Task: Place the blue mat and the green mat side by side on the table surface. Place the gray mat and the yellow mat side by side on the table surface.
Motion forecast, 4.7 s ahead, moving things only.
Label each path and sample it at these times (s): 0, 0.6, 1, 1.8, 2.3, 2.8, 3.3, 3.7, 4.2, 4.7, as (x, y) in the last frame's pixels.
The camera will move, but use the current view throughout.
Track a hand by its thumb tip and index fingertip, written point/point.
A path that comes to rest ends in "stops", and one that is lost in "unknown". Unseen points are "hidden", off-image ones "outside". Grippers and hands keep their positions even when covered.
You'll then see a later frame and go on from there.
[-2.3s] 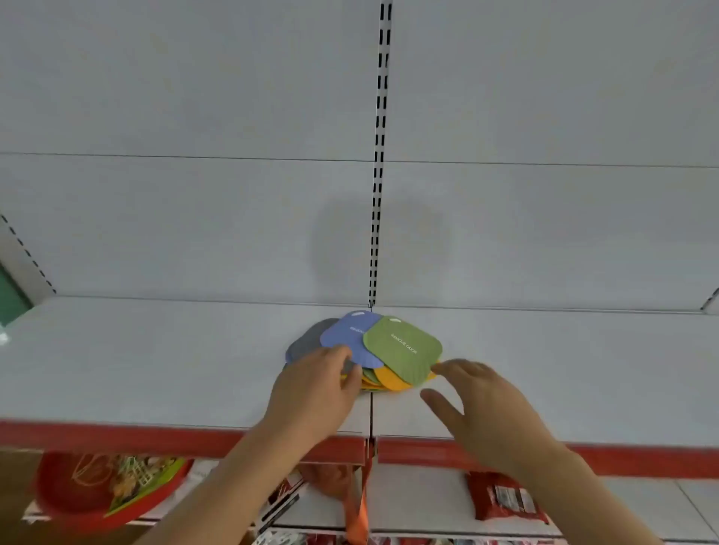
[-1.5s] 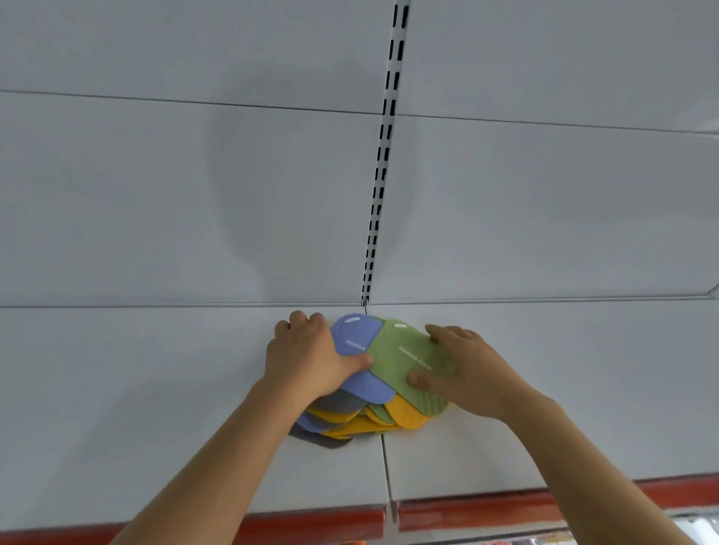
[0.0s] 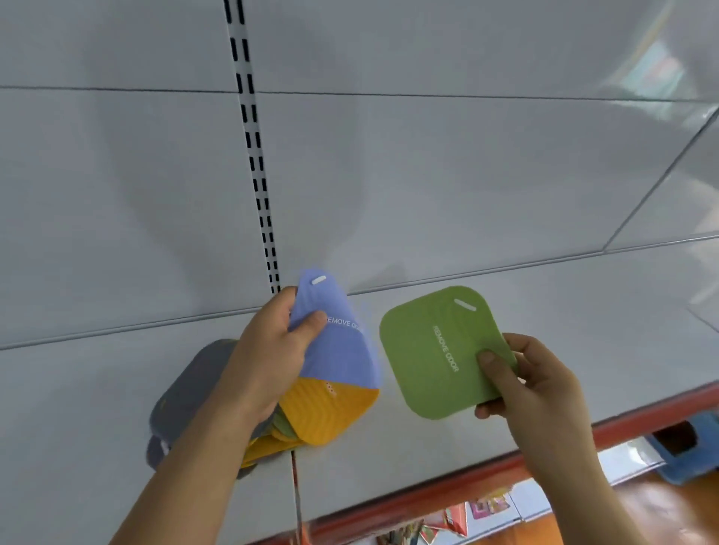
blue square mat: (335, 331) (692, 364) (704, 308) (663, 264) stops
green square mat: (445, 351) outside outside outside (698, 261) (693, 266) (688, 261) stops
yellow square mat: (326, 399) (301, 373) stops
left hand: (325, 311)/(330, 306) (654, 352)/(668, 327) (676, 298)/(694, 276) (640, 264)/(629, 252) (631, 268)/(612, 252) (627, 273)/(615, 254) (641, 285)/(622, 269) (661, 300)/(625, 287) (620, 423)/(558, 410) (415, 480)/(350, 478)
right hand: (487, 362)/(483, 355) outside outside outside outside outside outside outside/(696, 279) (700, 405)/(631, 361) (467, 434)/(435, 391)

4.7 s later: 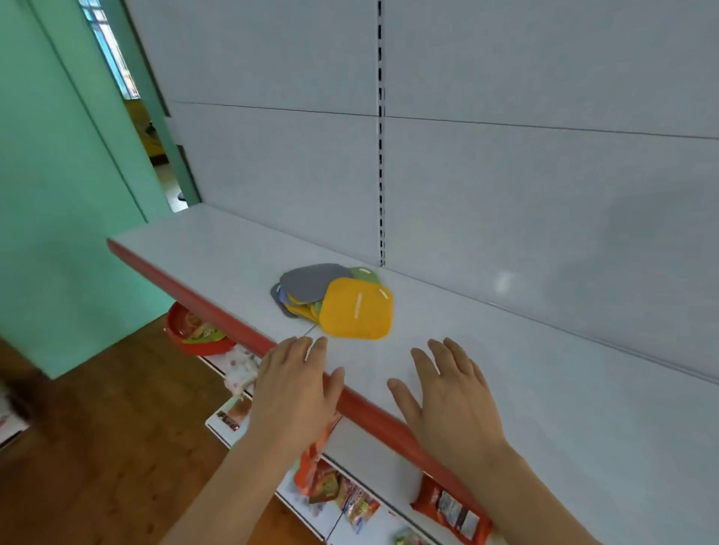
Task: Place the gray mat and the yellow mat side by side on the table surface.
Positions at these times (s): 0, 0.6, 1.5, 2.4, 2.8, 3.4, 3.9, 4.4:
yellow square mat: (357, 308) (362, 315) (369, 322) (391, 334) (347, 330) (386, 345) (452, 356) outside
gray square mat: (313, 281) (313, 281) (322, 272) (311, 273) (321, 291) (324, 289) (382, 295) outside
left hand: (338, 371)/(319, 352) (315, 292)/(324, 279) (323, 289)/(334, 282) (307, 276)/(319, 260) (318, 279)/(329, 276) (325, 274)/(328, 273) (371, 291)/(386, 278) outside
right hand: (395, 386)/(417, 367) (356, 308)/(387, 289) (384, 330)/(383, 312) (402, 330)/(431, 304) (348, 294)/(348, 284) (399, 334)/(421, 311) (488, 364)/(475, 345) unknown

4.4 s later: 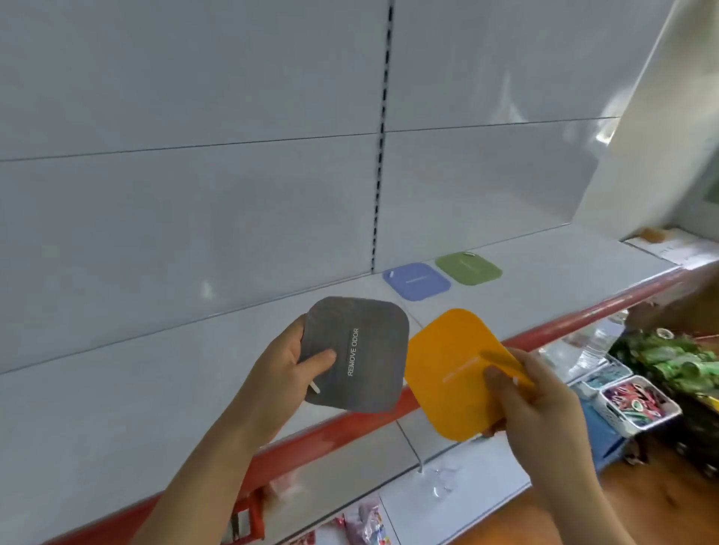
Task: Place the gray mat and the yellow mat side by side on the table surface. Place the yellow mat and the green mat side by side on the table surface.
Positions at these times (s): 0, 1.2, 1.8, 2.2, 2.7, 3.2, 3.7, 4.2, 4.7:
yellow square mat: (463, 373) (552, 250) (545, 251) (551, 246) stops
gray square mat: (354, 353) (514, 254) stops
left hand: (328, 353)/(341, 327) (510, 253)/(497, 239) (504, 262)/(491, 250) (519, 264)/(504, 272) (468, 320)/(437, 318) (284, 471)/(228, 476) outside outside outside
right hand: (495, 370)/(488, 356) (573, 248)/(567, 240) (564, 248)/(567, 246) (551, 261)/(546, 252) (509, 304)/(489, 294) (337, 435)/(317, 393) (16, 501)/(45, 444) outside outside

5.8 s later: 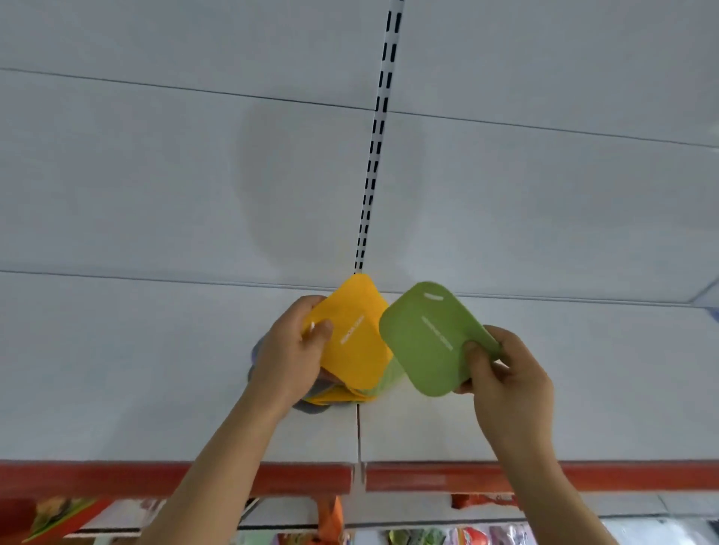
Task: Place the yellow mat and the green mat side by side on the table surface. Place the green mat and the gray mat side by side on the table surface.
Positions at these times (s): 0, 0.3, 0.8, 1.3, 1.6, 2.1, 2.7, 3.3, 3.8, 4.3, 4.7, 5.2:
yellow square mat: (352, 333) (460, 347) outside outside outside outside outside outside outside outside outside outside
green square mat: (435, 337) (567, 382) outside outside outside outside outside outside stops
left hand: (329, 317)/(328, 300) (434, 335)/(439, 320) outside outside outside outside outside outside outside outside outside outside
right hand: (477, 353)/(468, 344) (610, 407)/(605, 388) outside outside outside outside outside outside outside outside outside outside

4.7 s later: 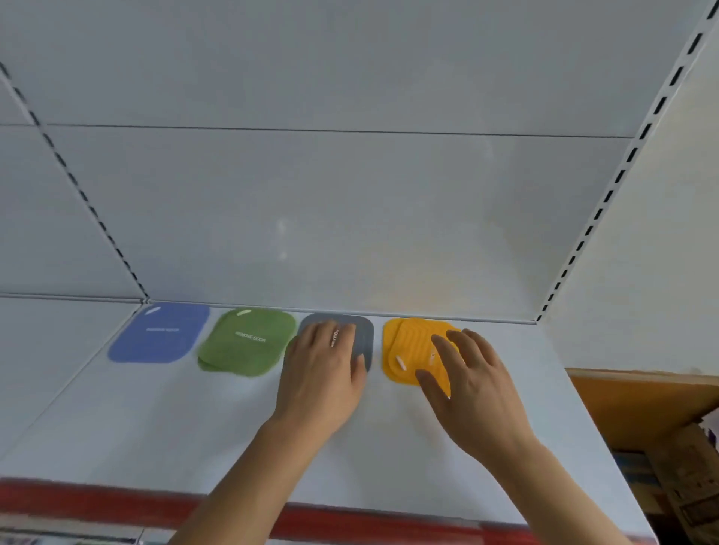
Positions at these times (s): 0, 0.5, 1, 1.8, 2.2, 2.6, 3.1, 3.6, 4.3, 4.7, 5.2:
left hand: (356, 362)/(345, 346) (51, 456)/(59, 426) outside outside outside outside outside outside outside outside outside
right hand: (423, 373)/(439, 345) (121, 446)/(176, 403) outside outside outside outside outside outside outside outside outside

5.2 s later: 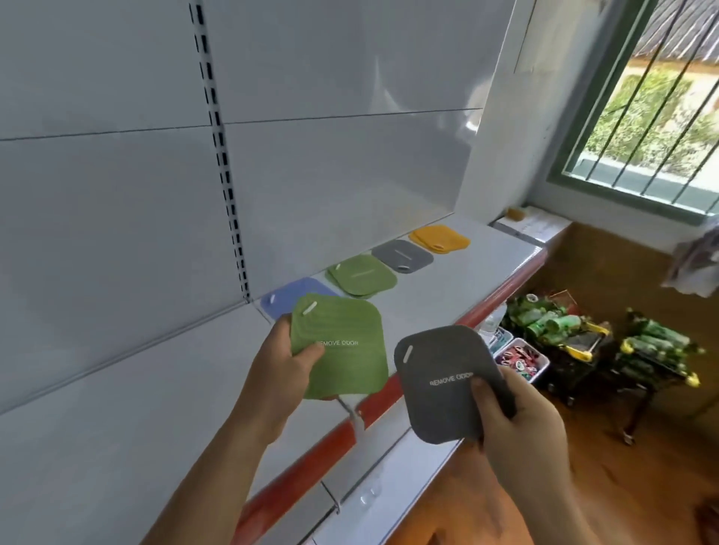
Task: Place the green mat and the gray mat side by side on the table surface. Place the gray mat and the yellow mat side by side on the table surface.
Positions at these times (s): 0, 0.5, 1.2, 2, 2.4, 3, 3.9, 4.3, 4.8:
green square mat: (338, 345) (375, 278) (370, 274) (368, 273) (368, 273) (368, 273) hidden hidden hidden
gray square mat: (451, 383) (469, 279) (431, 233) (412, 245) (412, 245) hidden hidden hidden hidden
left hand: (319, 345)/(323, 321) (363, 280)/(363, 265) (360, 275)/(340, 254) (378, 262)/(356, 263) (383, 292)/(347, 296) outside unknown
right hand: (479, 383)/(468, 373) (484, 284)/(480, 280) (442, 235)/(440, 239) (414, 249)/(409, 232) (407, 280)/(391, 268) (301, 495)/(271, 446) outside unknown

